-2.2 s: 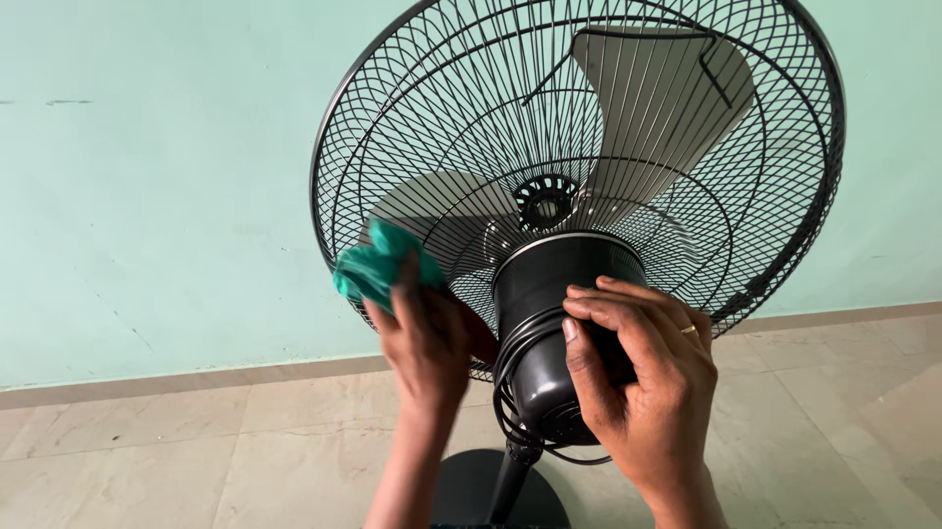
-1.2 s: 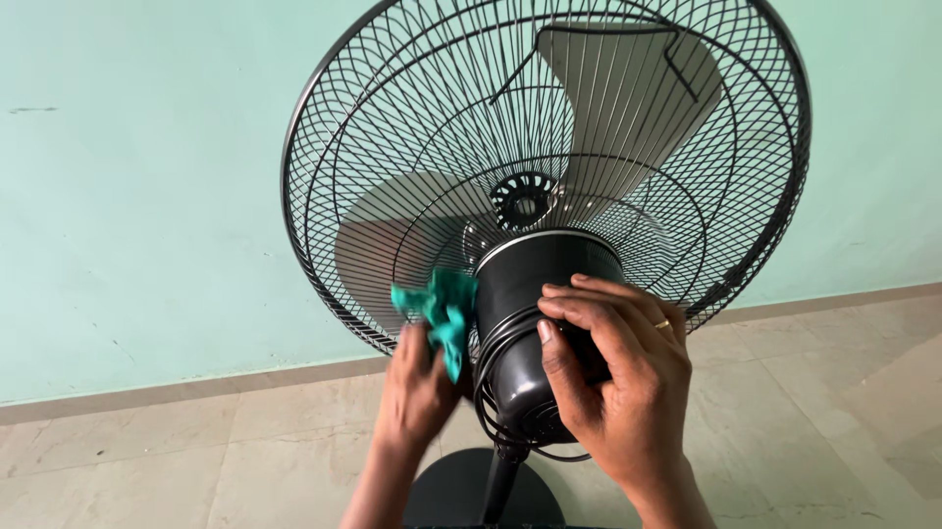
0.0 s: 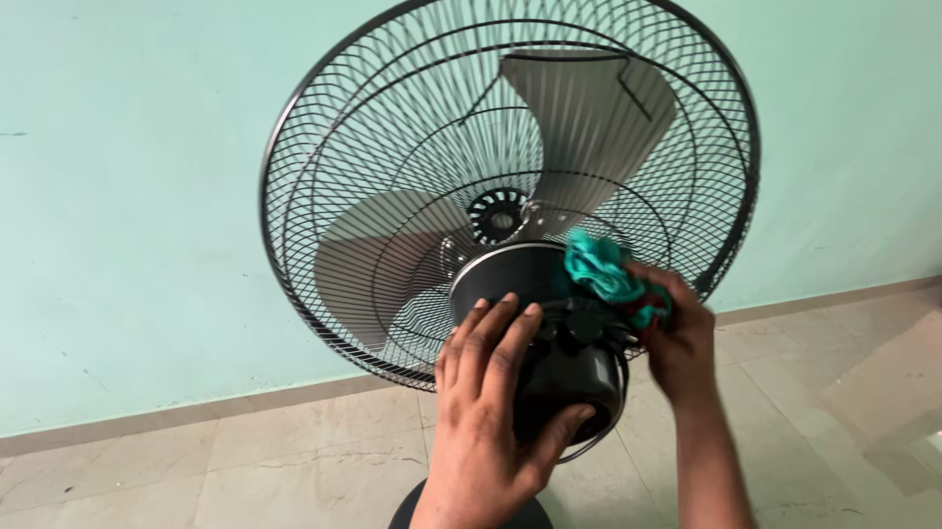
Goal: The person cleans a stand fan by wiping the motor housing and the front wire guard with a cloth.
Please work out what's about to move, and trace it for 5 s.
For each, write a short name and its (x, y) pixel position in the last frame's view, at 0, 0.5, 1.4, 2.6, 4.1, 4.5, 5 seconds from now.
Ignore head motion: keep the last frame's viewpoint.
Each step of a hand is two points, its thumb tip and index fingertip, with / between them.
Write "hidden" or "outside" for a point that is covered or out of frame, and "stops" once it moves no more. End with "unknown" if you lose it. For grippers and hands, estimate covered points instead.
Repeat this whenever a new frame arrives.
teal and maroon cloth: (614, 279) (629, 251) (616, 363) (631, 368) (648, 248) (743, 244) (689, 222)
right hand: (625, 320)/(621, 274) (612, 281)/(609, 257) (596, 388)/(611, 369) (624, 377)/(637, 352) (641, 256)/(672, 230) (732, 243)/(773, 220) (679, 239)/(700, 194)

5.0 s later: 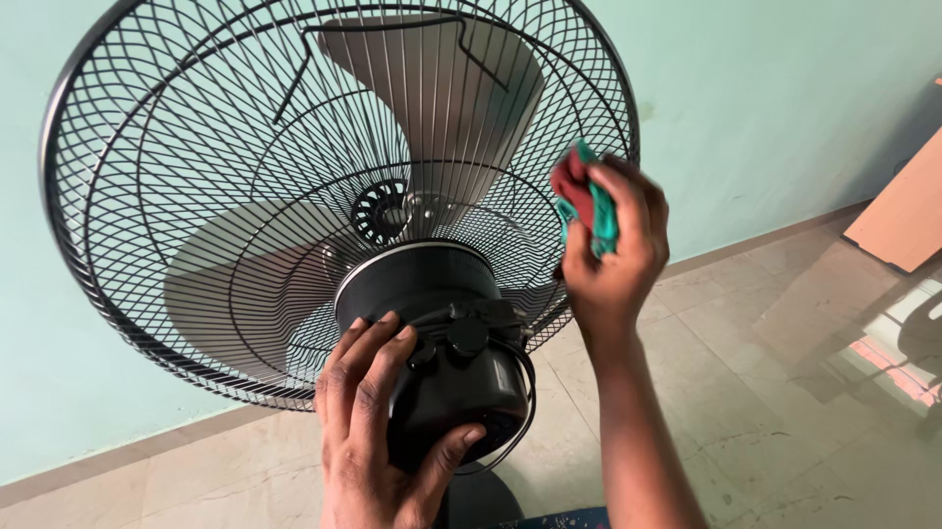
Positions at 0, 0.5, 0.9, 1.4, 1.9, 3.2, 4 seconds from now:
teal and maroon cloth: (583, 200) (541, 352) (672, 152) (599, 309) (502, 223) (414, 169) (318, 284)
left hand: (485, 429)/(407, 333) (484, 430)/(404, 337) (483, 431)/(405, 336) (482, 431)/(404, 336) (479, 436)/(402, 336) (429, 233)/(462, 153) (332, 336)/(363, 289)
right hand: (578, 217)/(586, 169) (520, 362)/(539, 335) (679, 154)/(719, 119) (577, 320)/(603, 294) (496, 238)/(490, 203) (535, 274)/(568, 198) (468, 364)/(462, 327)

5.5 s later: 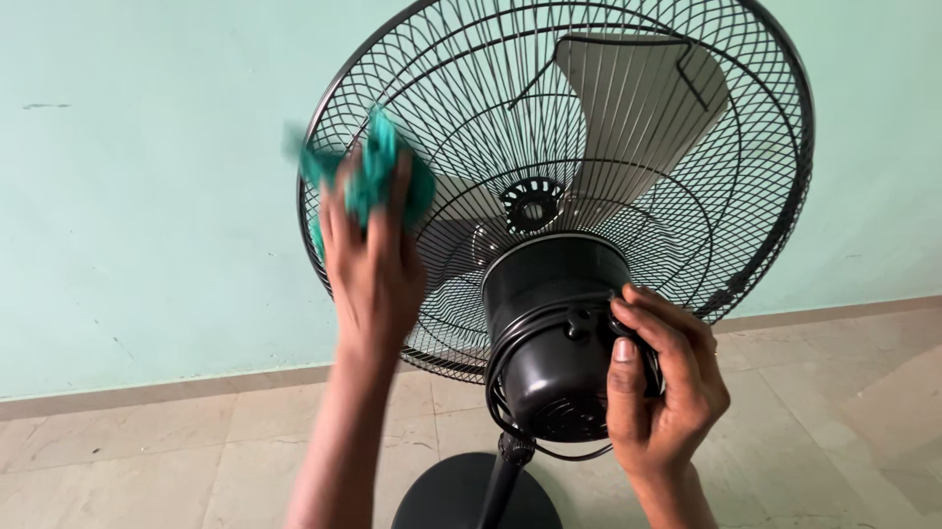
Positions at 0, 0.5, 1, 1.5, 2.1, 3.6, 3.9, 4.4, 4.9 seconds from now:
teal and maroon cloth: (371, 179) (303, 271) (400, 374) (394, 307) (440, 187) (431, 393) (436, 410) (582, 397) (654, 290)
left hand: (389, 223)/(401, 165) (326, 302)/(316, 258) (422, 380)/(398, 358) (428, 319)/(425, 294) (461, 235)/(460, 190) (456, 406)/(413, 384) (460, 409)/(386, 355) (527, 413)/(503, 332) (647, 382)/(607, 297)
right hand: (622, 339)/(622, 306) (621, 333)/(620, 303) (625, 330)/(624, 297) (626, 336)/(625, 303) (619, 336)/(621, 303) (617, 345)/(621, 304) (536, 474)/(544, 429) (546, 449)/(558, 425) (638, 287)/(632, 262)

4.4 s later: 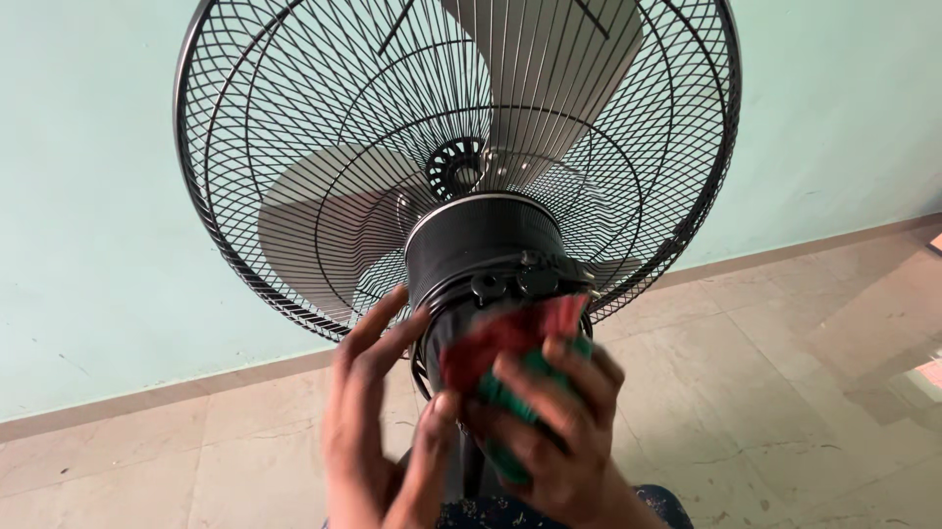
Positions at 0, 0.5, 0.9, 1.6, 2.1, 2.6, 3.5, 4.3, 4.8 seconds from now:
teal and maroon cloth: (515, 367) (572, 245) (544, 232) (651, 252) (589, 334) (620, 214) (606, 318) (646, 289) (729, 95)
left hand: (448, 395)/(416, 311) (575, 343)/(522, 259) (566, 342)/(514, 261) (563, 349)/(513, 270) (563, 349)/(515, 271) (562, 347)/(516, 270) (555, 338)/(510, 270) (556, 347)/(508, 271) (562, 347)/(512, 272)
right hand: (485, 427)/(490, 401) (556, 245)/(548, 219) (522, 251)/(504, 225) (640, 256)/(662, 238) (571, 331)/(577, 315) (571, 261)/(561, 230) (576, 337)/(584, 313) (635, 294)/(669, 262) (710, 101)/(742, 83)

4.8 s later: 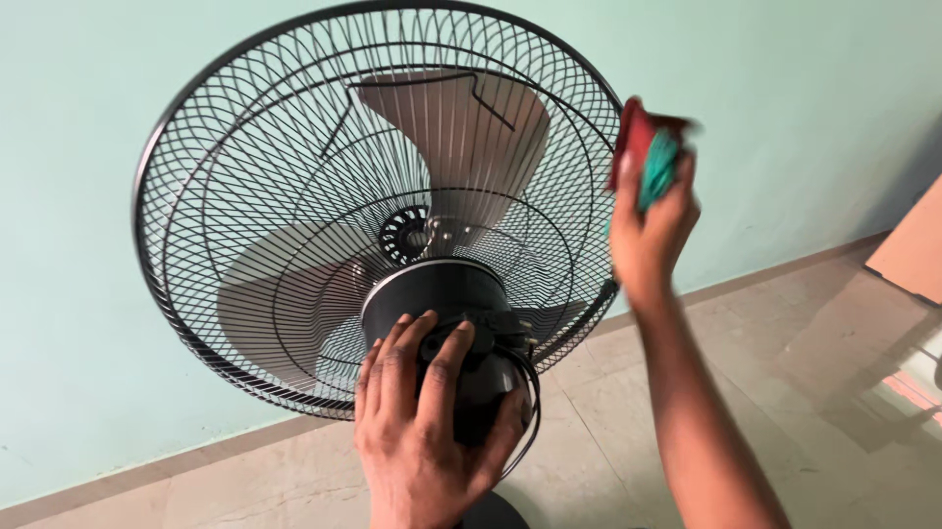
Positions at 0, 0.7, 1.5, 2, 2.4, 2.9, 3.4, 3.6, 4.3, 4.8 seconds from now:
teal and maroon cloth: (648, 151) (600, 127) (544, 233) (569, 242) (387, 329) (313, 273) (164, 195) (177, 195) (236, 346) (235, 390)
left hand: (513, 390)/(461, 325) (513, 392)/(460, 326) (511, 391)/(458, 321) (514, 394)/(462, 316) (384, 345)/(365, 288) (366, 311)/(378, 286) (200, 213)/(168, 170) (208, 207)/(141, 163) (277, 353)/(228, 329) (258, 392)/(207, 389)
right hand: (631, 158)/(657, 140) (558, 175)/(592, 115) (518, 250)/(495, 237) (552, 271)/(546, 201) (501, 345)/(503, 262) (425, 414)/(435, 351) (439, 405)/(449, 349) stops

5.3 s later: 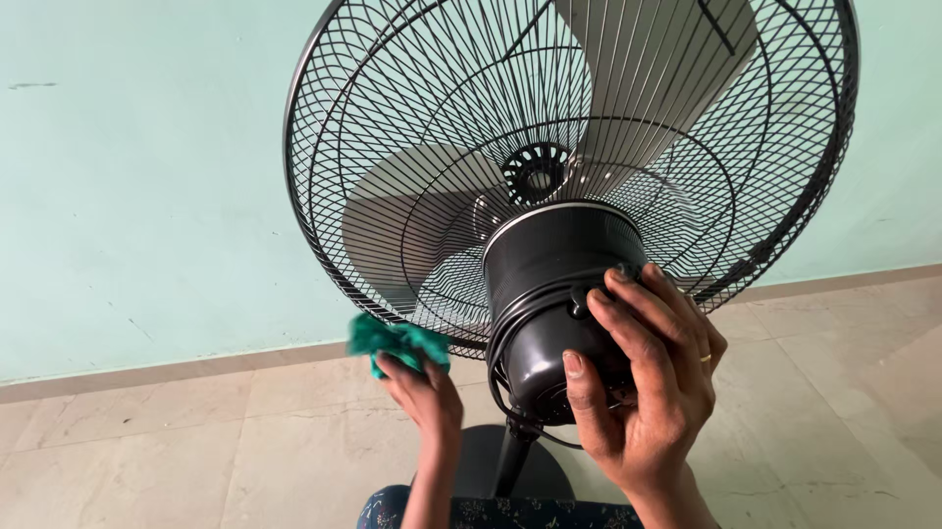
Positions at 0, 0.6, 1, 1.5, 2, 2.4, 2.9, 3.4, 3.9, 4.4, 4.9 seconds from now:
teal and maroon cloth: (397, 345) (453, 366) (438, 303) (618, 241) (639, 155) (782, 217) (694, 244) (628, 19) (618, 118) (887, 21) (651, 212)
left hand: (420, 352)/(383, 344) (469, 367)/(451, 359) (460, 305)/(449, 298) (652, 278)/(646, 231) (663, 360)/(631, 272) (651, 354)/(634, 277) (640, 353)/(624, 275) (644, 367)/(631, 288) (646, 371)/(633, 293) (644, 365)/(626, 288) (641, 365)/(629, 288)
right hand: (573, 351)/(596, 299) (572, 359)/(597, 306) (570, 365)/(596, 307) (682, 341)/(762, 249) (636, 193)/(655, 109) (773, 229)/(817, 192) (698, 259)/(709, 224) (638, 74)/outside (663, 167)/(628, 155) (934, 26)/outside (664, 254)/(656, 226)

